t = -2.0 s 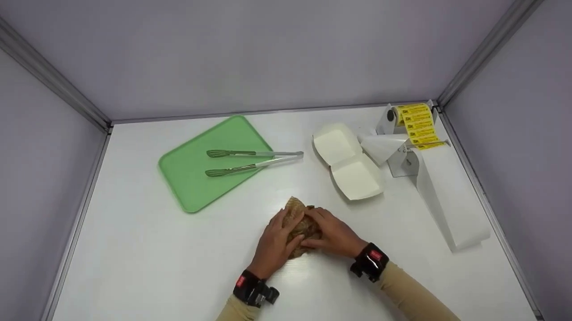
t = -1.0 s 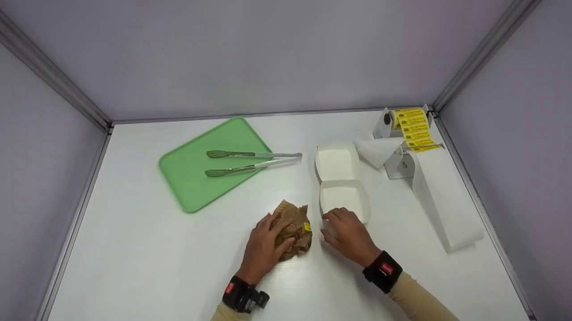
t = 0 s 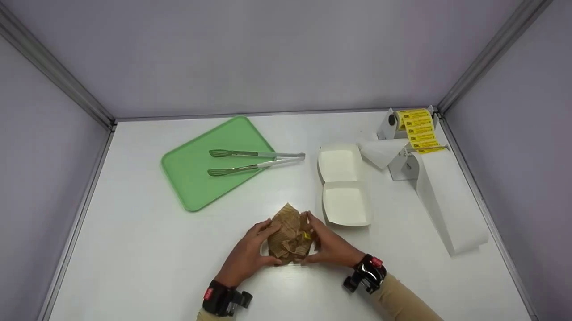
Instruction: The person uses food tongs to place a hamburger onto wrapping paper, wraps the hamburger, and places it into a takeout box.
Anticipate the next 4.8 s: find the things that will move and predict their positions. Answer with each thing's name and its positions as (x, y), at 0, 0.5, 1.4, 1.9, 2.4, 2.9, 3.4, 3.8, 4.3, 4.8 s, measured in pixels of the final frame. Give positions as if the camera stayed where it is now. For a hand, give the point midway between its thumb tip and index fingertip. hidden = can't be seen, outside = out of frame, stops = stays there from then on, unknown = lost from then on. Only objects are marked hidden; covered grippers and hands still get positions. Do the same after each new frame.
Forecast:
hamburger wrapped in brown paper: (290, 235) (289, 238) (314, 221) (340, 202) (351, 195) (350, 202) (345, 207) (339, 210) (336, 214) (336, 214)
left hand: (282, 240) (282, 240) (304, 225) (329, 205) (341, 197) (340, 203) (336, 207) (335, 210) stops
right hand: (304, 233) (296, 241) (324, 226) (349, 206) (360, 197) (360, 205) (354, 209) (345, 213) (345, 196) (348, 166)

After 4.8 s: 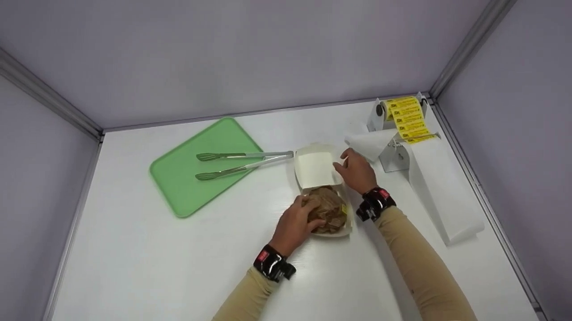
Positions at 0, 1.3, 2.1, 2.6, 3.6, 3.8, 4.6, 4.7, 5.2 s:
red and white clamshell takeout box: (322, 185) (312, 205) (315, 212) (317, 214) (312, 209) (310, 206) (301, 199) stops
left hand: (324, 210) (317, 212) (312, 211) (313, 213) (309, 208) (308, 203) (296, 185) (295, 185) (298, 194)
right hand: (337, 161) (339, 178) (336, 209) (335, 211) (332, 208) (331, 204) (324, 186) stops

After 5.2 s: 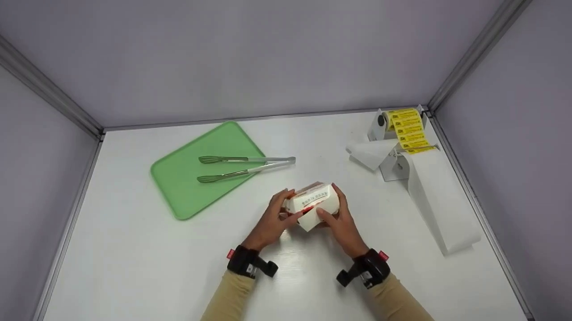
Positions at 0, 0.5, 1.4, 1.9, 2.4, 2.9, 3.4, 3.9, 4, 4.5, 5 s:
red and white clamshell takeout box: (314, 206) (310, 212) (308, 214) (308, 214) (308, 216) (308, 219) (305, 218) (304, 217) (304, 221) stops
left hand: (299, 200) (304, 203) (307, 204) (301, 208) (300, 219) (294, 218) (297, 223) stops
right hand: (325, 194) (320, 201) (318, 201) (320, 201) (319, 209) (317, 218) (315, 220) (316, 220) (315, 222) stops

